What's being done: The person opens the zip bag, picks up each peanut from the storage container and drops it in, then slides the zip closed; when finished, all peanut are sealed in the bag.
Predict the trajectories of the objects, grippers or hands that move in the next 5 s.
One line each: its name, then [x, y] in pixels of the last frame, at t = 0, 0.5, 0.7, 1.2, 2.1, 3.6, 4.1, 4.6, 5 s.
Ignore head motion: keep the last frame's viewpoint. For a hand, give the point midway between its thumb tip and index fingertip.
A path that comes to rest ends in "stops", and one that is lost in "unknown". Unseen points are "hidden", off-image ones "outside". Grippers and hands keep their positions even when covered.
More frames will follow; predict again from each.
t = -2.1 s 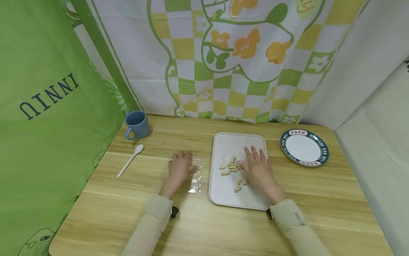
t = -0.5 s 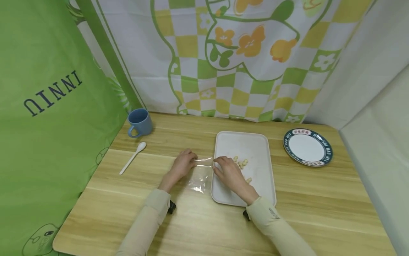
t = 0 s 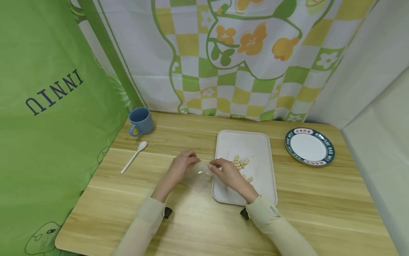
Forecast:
clear plastic zip bag: [199, 176] [199, 177] [199, 176] [202, 174] [206, 175] stops
left hand: [201, 162] [204, 162] [204, 159] [205, 158] [213, 167] [212, 169] [213, 169] [211, 173] [211, 172]
right hand: [212, 164] [211, 170] [211, 170] [214, 169] [214, 170] stops

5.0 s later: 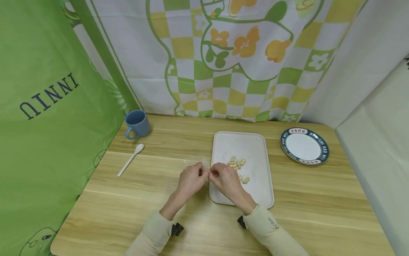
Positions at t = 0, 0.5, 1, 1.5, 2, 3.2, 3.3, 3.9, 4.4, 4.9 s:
clear plastic zip bag: [202, 173] [205, 173] [209, 173] [212, 171] [213, 171] [216, 175] [216, 175] [214, 175] [211, 173] [207, 169]
left hand: [208, 173] [201, 174] [209, 177] [219, 168] [219, 165] [222, 171] [222, 171] [220, 173] [217, 172] [213, 167]
right hand: [213, 173] [222, 168] [224, 166] [221, 168] [224, 166] [220, 173] [219, 173] [216, 173] [218, 170] [235, 158]

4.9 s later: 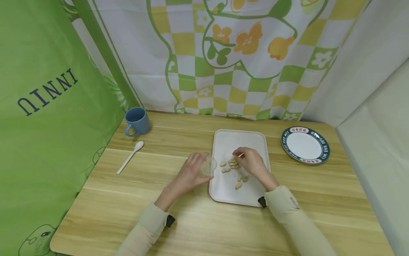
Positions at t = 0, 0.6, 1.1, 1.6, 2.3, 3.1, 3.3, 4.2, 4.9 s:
peanut in shell: [226, 171] [226, 171] [225, 171] [224, 165] [224, 159] [214, 163] [213, 164] [211, 166] hidden
right hand: [235, 157] [228, 168] [229, 171] [231, 168] [228, 160] [219, 163] [218, 164] [217, 167] [237, 155]

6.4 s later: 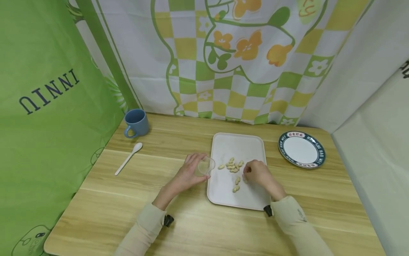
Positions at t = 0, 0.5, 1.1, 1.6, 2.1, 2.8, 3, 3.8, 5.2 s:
peanut in shell: [244, 176] [235, 165] [224, 160] [216, 161] [212, 164] [209, 167] hidden hidden hidden
right hand: [247, 174] [239, 164] [229, 160] [222, 162] [218, 163] [213, 167] [215, 162] [247, 158] [239, 158]

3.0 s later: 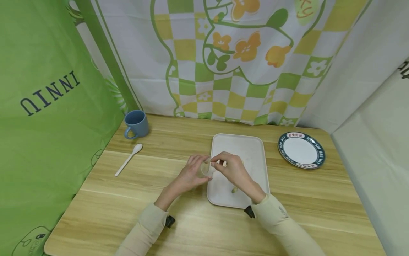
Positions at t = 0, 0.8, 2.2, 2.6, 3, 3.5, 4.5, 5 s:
peanut in shell: hidden [241, 164] [236, 159] [230, 156] [225, 156] [218, 160] [209, 165] [208, 167]
right hand: [215, 162] [246, 159] [238, 159] [233, 157] [229, 157] [222, 161] [214, 166] [212, 168]

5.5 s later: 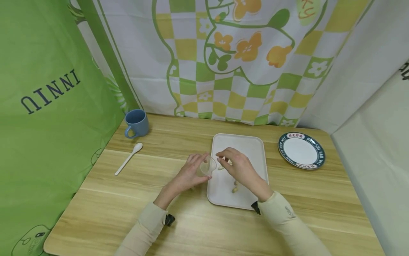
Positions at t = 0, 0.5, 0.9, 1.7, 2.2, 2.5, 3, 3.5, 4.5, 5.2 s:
peanut in shell: [236, 183] [236, 183] [236, 183] [236, 181] [233, 172] [229, 166] [225, 161] [216, 159] hidden hidden
right hand: [220, 158] [238, 172] [240, 177] [239, 180] [237, 173] [235, 169] [230, 163] [221, 160] [216, 165] [237, 186]

